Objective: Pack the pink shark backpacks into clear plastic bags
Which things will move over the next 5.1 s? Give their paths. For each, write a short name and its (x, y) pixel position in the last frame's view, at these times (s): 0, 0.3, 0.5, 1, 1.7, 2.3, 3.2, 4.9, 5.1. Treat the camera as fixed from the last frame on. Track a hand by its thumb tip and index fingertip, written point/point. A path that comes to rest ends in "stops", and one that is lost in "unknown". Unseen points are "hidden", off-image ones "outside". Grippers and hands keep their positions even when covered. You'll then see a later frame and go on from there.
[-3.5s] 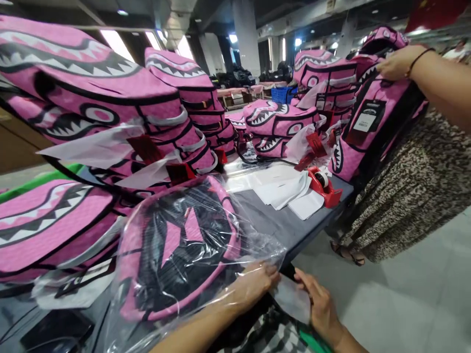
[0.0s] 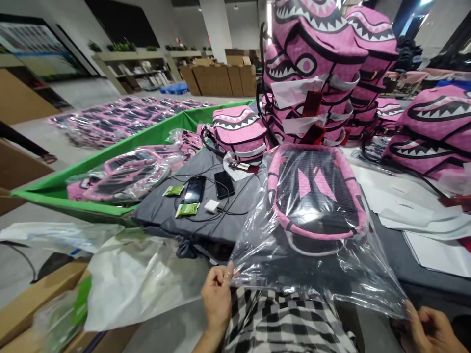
pink shark backpack: (315, 194) (312, 193) (312, 193) (309, 195) (313, 193) (313, 193) (312, 193) hidden (301, 189)
clear plastic bag: (315, 221) (307, 215) (302, 216) (296, 221) (312, 217) (310, 211) (302, 207) hidden (299, 193)
left hand: (232, 262)/(226, 282) (233, 279)/(230, 278) (243, 253)/(241, 256) unknown

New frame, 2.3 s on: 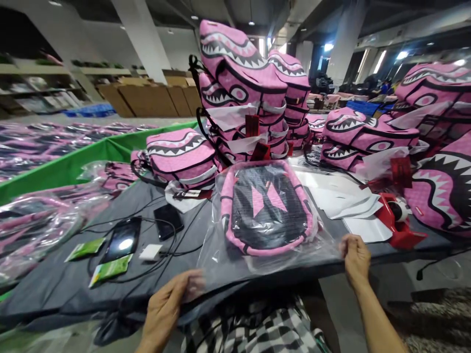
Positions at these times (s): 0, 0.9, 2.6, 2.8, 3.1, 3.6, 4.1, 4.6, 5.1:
pink shark backpack: (266, 206) (265, 206) hidden (254, 205) (255, 207) (255, 206) (264, 206) stops
clear plastic bag: (266, 224) (260, 221) hidden (253, 209) (254, 212) (255, 212) (261, 218) stops
strip of clear tape: hidden hidden hidden (409, 247) (418, 246) (424, 252) (323, 255) (279, 231) hidden
left hand: (189, 275)/(199, 274) (266, 253)/(263, 253) unknown
right hand: (350, 237)/(342, 243) (344, 233)/(339, 238) (418, 235)/(423, 241) (412, 241)/(418, 250) (422, 241)/(427, 248) (413, 239)/(431, 256) (330, 262)/(337, 266) (290, 235)/(291, 233) (293, 215)/(300, 213)

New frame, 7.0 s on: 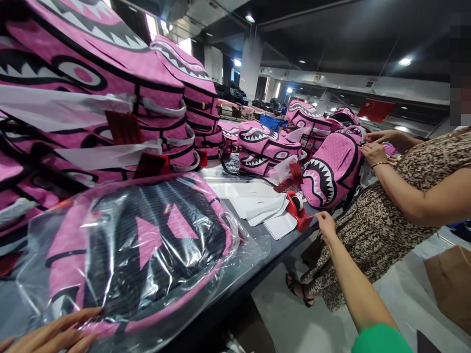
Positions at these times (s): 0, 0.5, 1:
strip of clear tape: (312, 215) (282, 226) (103, 307)
right hand: (311, 211)/(316, 218) (283, 222)/(290, 235) (126, 314)/(130, 299)

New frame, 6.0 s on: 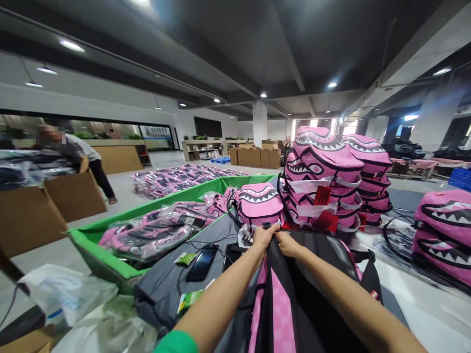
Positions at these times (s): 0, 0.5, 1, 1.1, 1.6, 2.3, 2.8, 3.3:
pink shark backpack: (316, 294) (303, 259) (312, 277) (317, 288) (313, 310) (322, 261) (309, 246) (325, 275)
right hand: (269, 243)/(267, 245) (262, 246)/(263, 252) (268, 239)/(263, 231) (267, 232)/(260, 219) outside (355, 248)/(365, 251) (336, 276)/(346, 267) (360, 259)/(375, 264)

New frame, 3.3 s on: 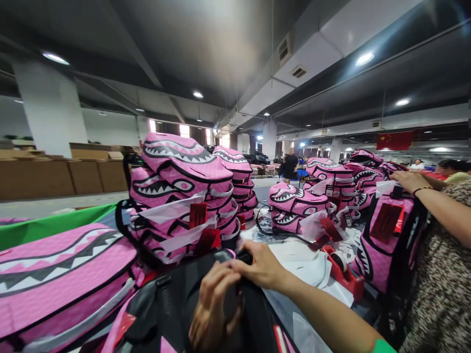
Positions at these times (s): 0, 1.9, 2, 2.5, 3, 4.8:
pink shark backpack: (202, 312) (194, 310) (194, 310) (202, 342) (196, 351) (194, 329)
left hand: (232, 303)/(231, 284) (171, 287)/(165, 279) (170, 291)/(164, 280) (175, 316)/(172, 321) (207, 308)/(193, 294) outside/(202, 331)
right hand: (232, 266)/(243, 262) (198, 285)/(206, 266) (199, 287)/(207, 269) (207, 309)/(210, 292) (205, 284)/(208, 273) outside

